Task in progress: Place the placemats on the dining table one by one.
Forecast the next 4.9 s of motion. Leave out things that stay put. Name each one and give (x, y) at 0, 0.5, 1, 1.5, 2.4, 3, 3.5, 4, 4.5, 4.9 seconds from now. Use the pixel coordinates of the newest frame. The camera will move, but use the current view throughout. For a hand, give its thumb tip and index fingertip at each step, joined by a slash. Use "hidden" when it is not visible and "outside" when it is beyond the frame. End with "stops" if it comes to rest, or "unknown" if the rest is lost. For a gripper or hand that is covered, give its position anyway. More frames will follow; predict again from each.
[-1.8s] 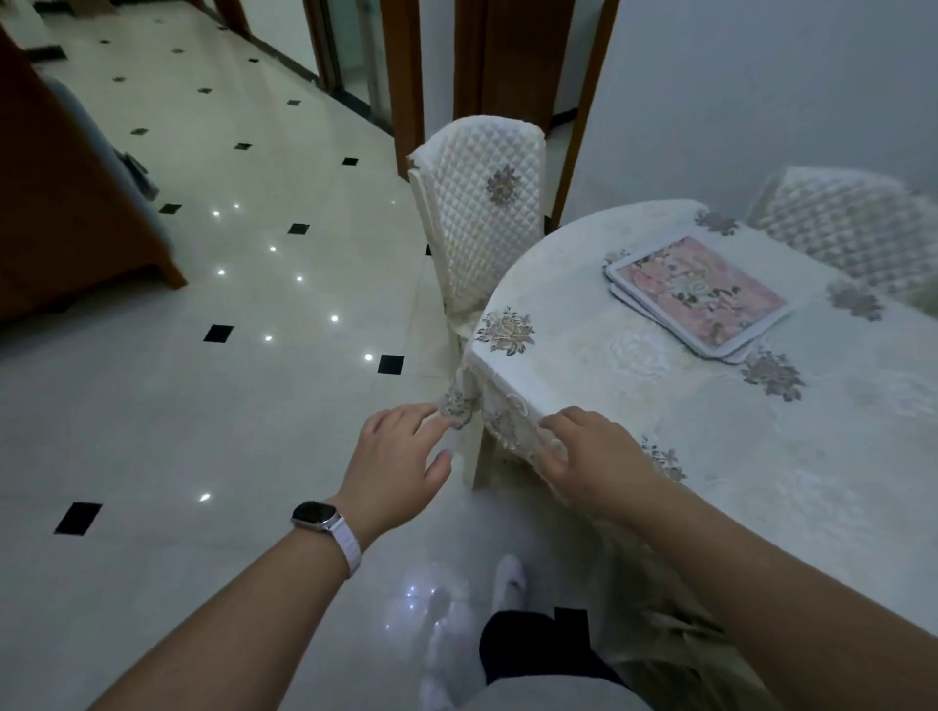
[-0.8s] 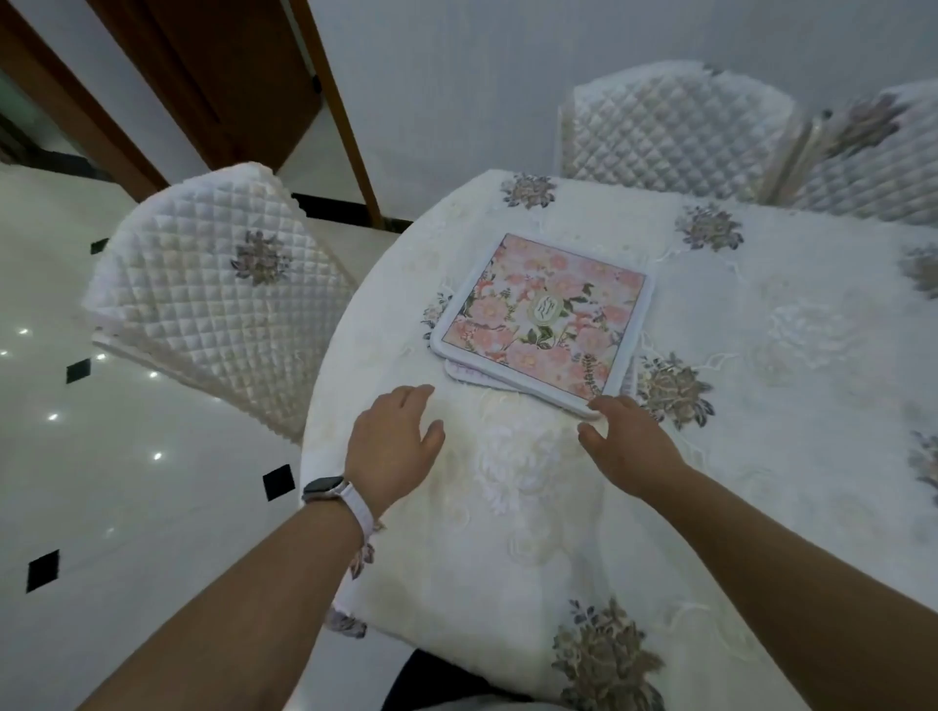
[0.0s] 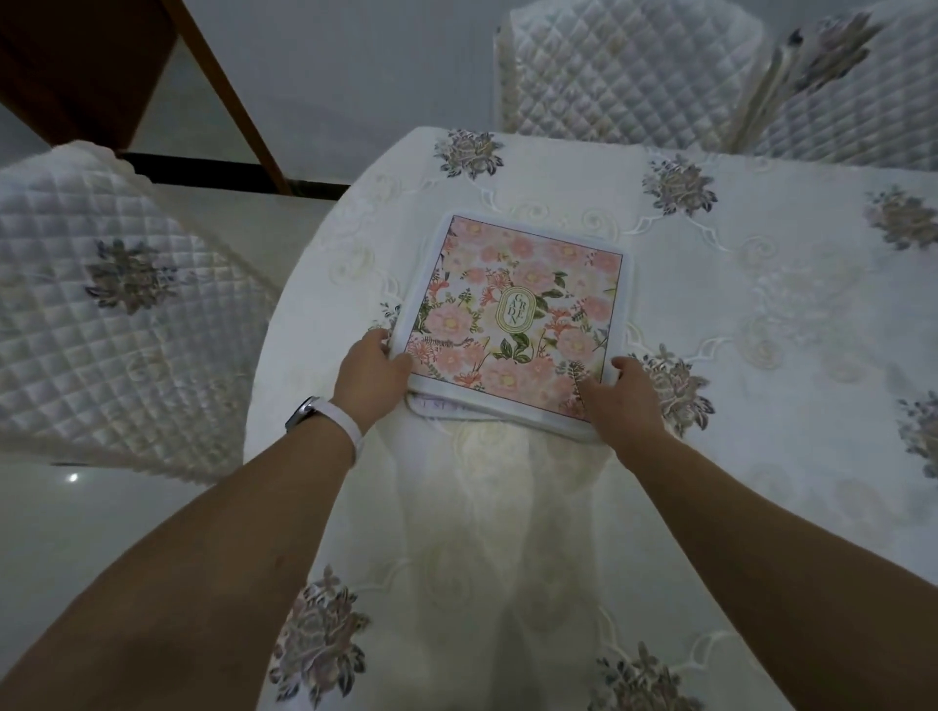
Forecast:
pink floral placemat: (514, 315) (522, 313) (556, 371) (618, 424) (854, 602) outside outside (916, 639) (888, 621) (889, 619)
left hand: (404, 355)/(397, 343) (428, 335)/(419, 339) (461, 408)/(463, 386) (512, 476)/(520, 468) (767, 681)/(778, 669) outside outside/(828, 691) (918, 651)/(910, 586) (895, 527)/(886, 475) (876, 531)/(838, 466)
right hand: (586, 376)/(614, 356) (597, 376)/(598, 367) (653, 433)/(652, 416) (730, 503)/(739, 499) outside outside outside (922, 641)/(922, 579) (904, 521)/(904, 471) outside

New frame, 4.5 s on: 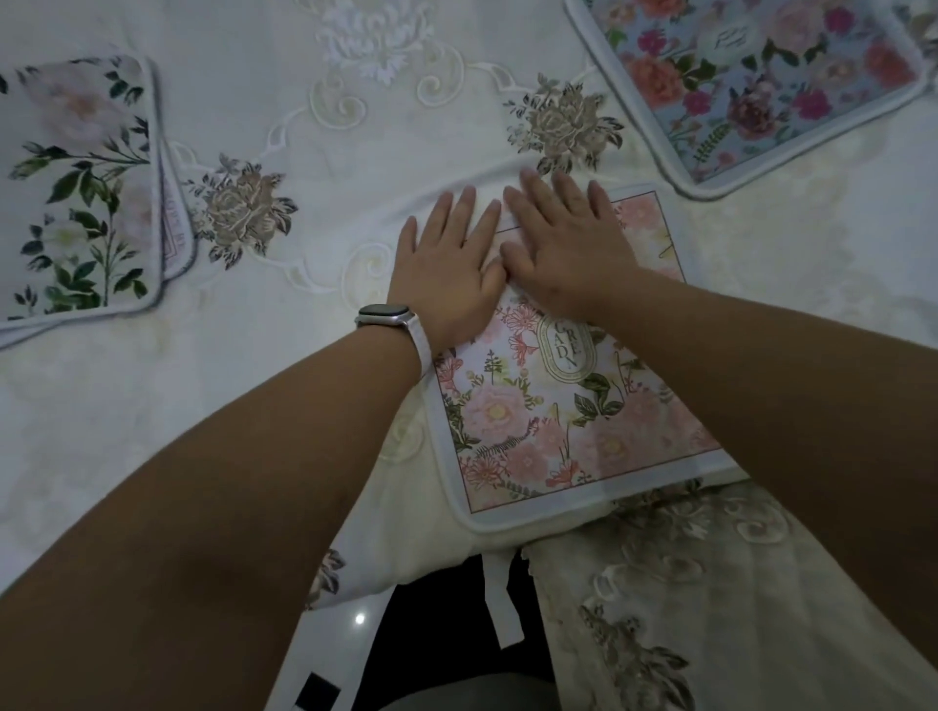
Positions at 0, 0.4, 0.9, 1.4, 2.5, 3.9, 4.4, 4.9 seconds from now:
pink floral placemat: (566, 352) (567, 347) (558, 342) (559, 334) (546, 283) stops
left hand: (496, 252)/(490, 199) (478, 266)/(438, 211) (510, 401)/(456, 346) (594, 471)/(565, 393) (317, 629)/(269, 561) outside outside outside
right hand: (509, 241)/(515, 186) (574, 243)/(594, 182) (632, 372)/(640, 302) (591, 448)/(583, 377) (519, 462)/(493, 389) outside outside (54, 282)/(101, 241)

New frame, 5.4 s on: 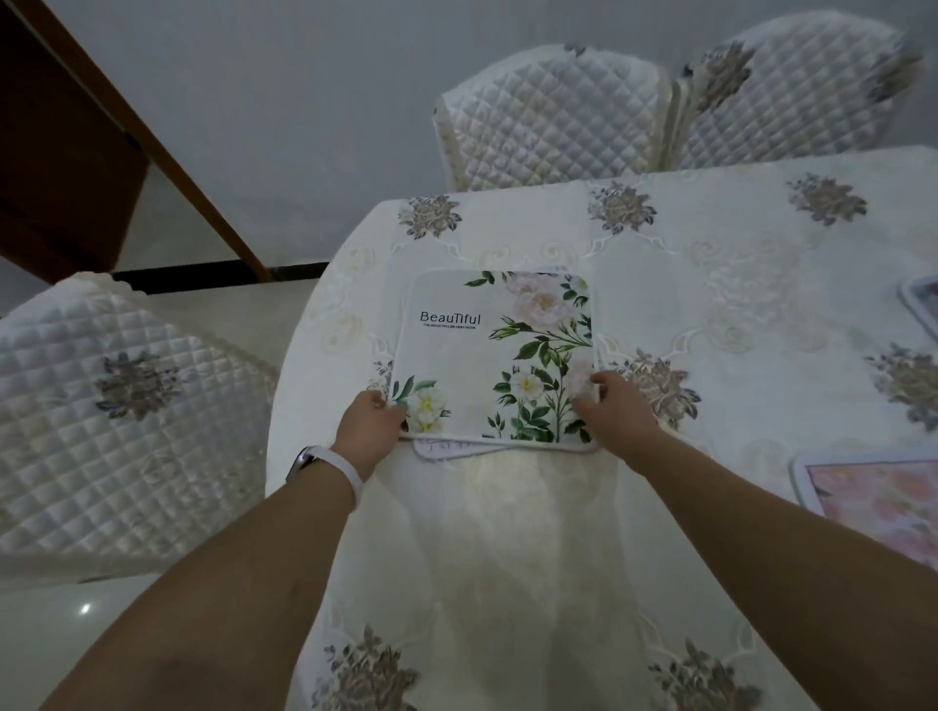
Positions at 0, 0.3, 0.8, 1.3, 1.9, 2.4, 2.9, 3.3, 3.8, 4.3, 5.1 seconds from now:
white floral "Beautiful" placemat: (495, 356) (491, 354) (479, 363) (344, 439) outside outside outside outside outside outside (25, 150)
left hand: (400, 405)/(391, 403) (404, 388)/(403, 377) (389, 407)/(383, 387) (255, 534)/(240, 518) outside outside outside outside outside outside outside
right hand: (577, 396)/(591, 377) (575, 383)/(574, 384) (563, 382)/(563, 367) (436, 437)/(432, 420) outside outside outside outside outside outside (30, 167)/(39, 159)

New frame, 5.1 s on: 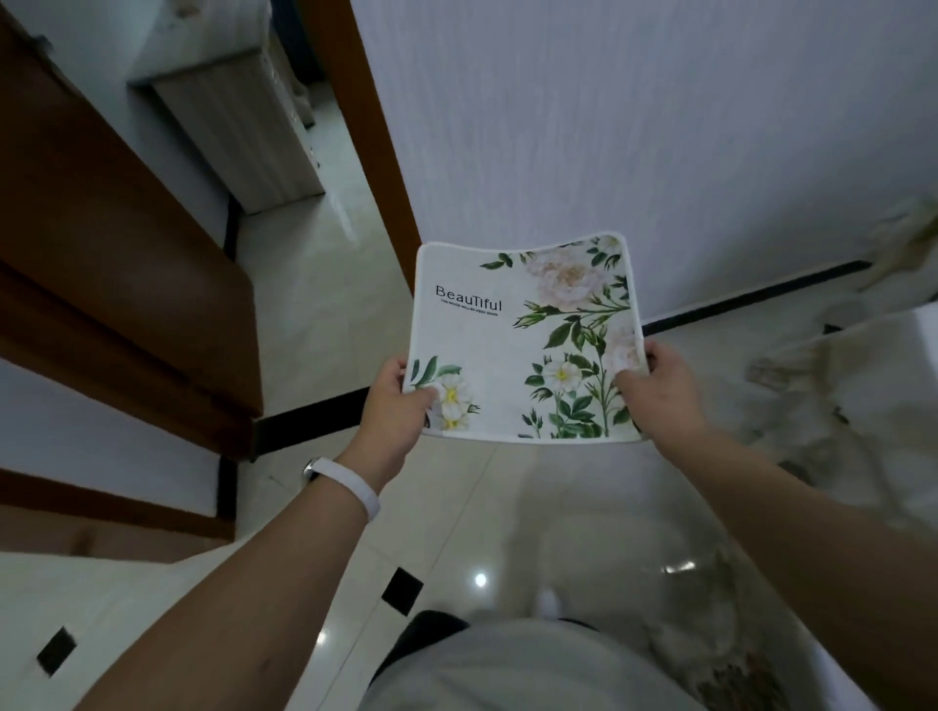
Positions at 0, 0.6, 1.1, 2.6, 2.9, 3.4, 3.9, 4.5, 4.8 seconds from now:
white floral "Beautiful" placemat: (526, 340) (573, 221) (643, 176) outside outside outside outside outside outside
left hand: (431, 394)/(428, 370) (499, 255)/(501, 232) (563, 204)/(570, 180) (931, 98)/outside outside outside outside outside outside
right hand: (622, 372)/(619, 356) (652, 259)/(656, 264) (711, 233)/(718, 227) outside outside outside outside outside outside

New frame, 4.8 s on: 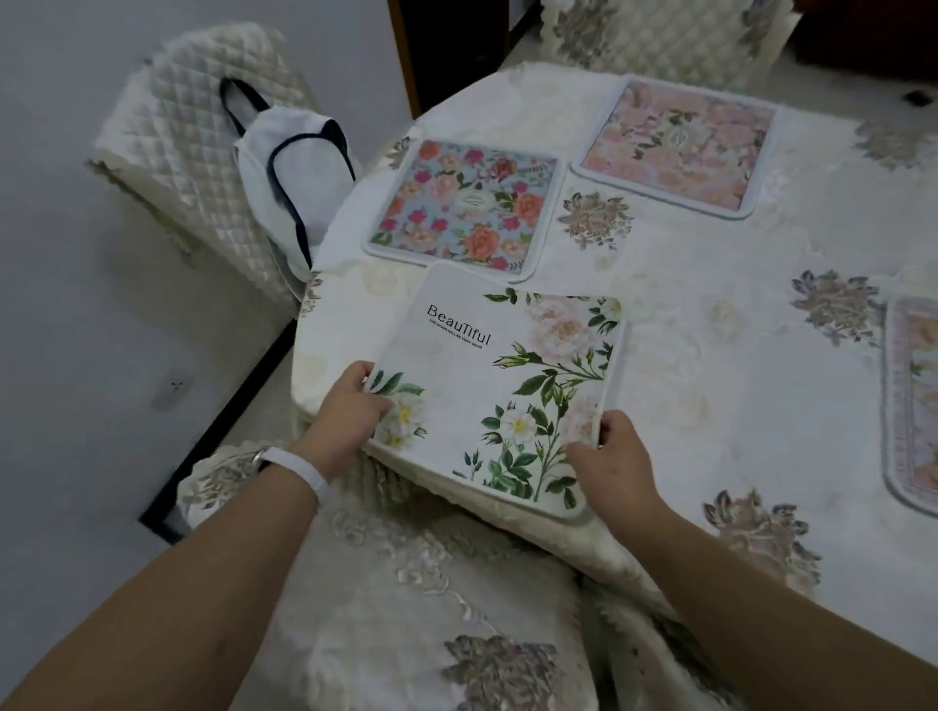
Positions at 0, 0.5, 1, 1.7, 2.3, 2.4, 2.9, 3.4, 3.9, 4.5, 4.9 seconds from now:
white floral "Beautiful" placemat: (494, 384) (484, 398) (492, 395) (490, 403) (484, 391) (484, 391) (485, 390) (481, 391) (474, 387) stops
left hand: (384, 409)/(390, 386) (378, 394)/(370, 369) (477, 358)/(484, 324) (485, 318)/(485, 280) (429, 403)/(420, 354) (435, 423)/(431, 372) (467, 428)/(469, 382) (417, 436)/(425, 404) (582, 497)/(591, 463) outside/(928, 595) outside
right hand: (573, 445)/(583, 438) (563, 466)/(575, 454) (481, 376)/(497, 337) (513, 326)/(541, 291) (524, 434)/(547, 389) (502, 454)/(525, 406) (473, 442)/(494, 395) (586, 471)/(607, 436) (746, 540)/(758, 513) outside outside

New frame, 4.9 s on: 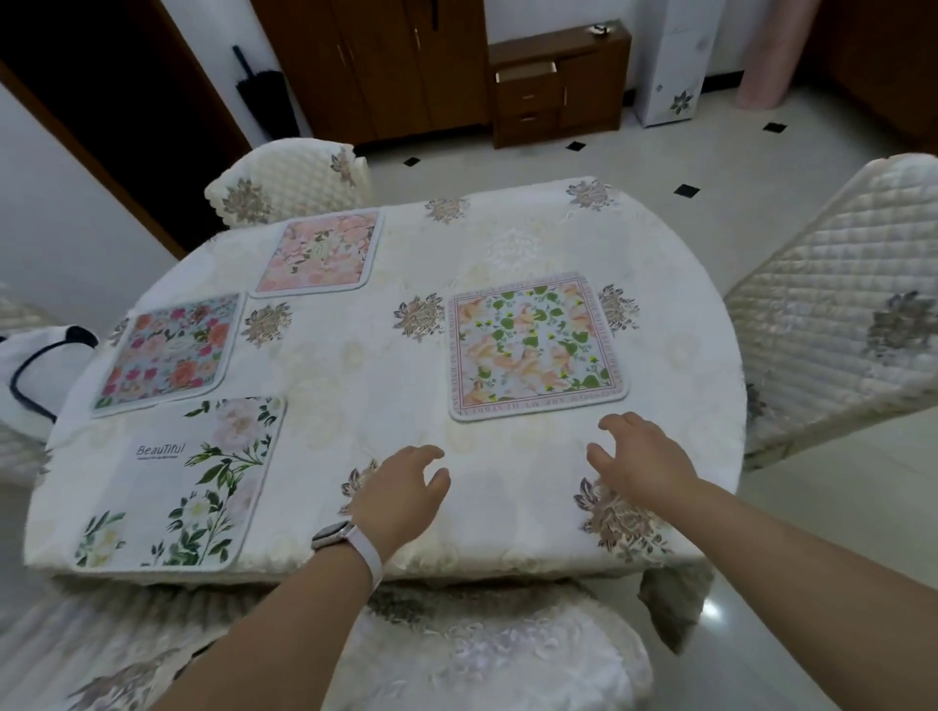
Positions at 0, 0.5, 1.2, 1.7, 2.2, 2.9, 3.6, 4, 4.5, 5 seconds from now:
green-leaf and peach placemat with lettered border: (532, 343) (532, 351) (523, 359) (473, 420) (467, 451) (476, 457) (480, 473) (476, 463) (471, 451) (477, 457)
left hand: (443, 468)/(443, 453) (447, 406)/(432, 399) (445, 391)/(443, 391) (378, 465)/(376, 470) (358, 511)/(361, 510) (438, 470)/(442, 439) (437, 380)/(435, 355) (407, 416)/(391, 386) (418, 504)/(408, 459) (435, 456)/(431, 421)
right hand: (591, 440)/(602, 420) (594, 392)/(615, 376) (594, 376)/(598, 375) (553, 455)/(554, 452) (545, 498)/(544, 494) (441, 472)/(452, 433) (456, 378)/(466, 351) (497, 406)/(503, 373) (454, 505)/(462, 463) (449, 456)/(453, 421)

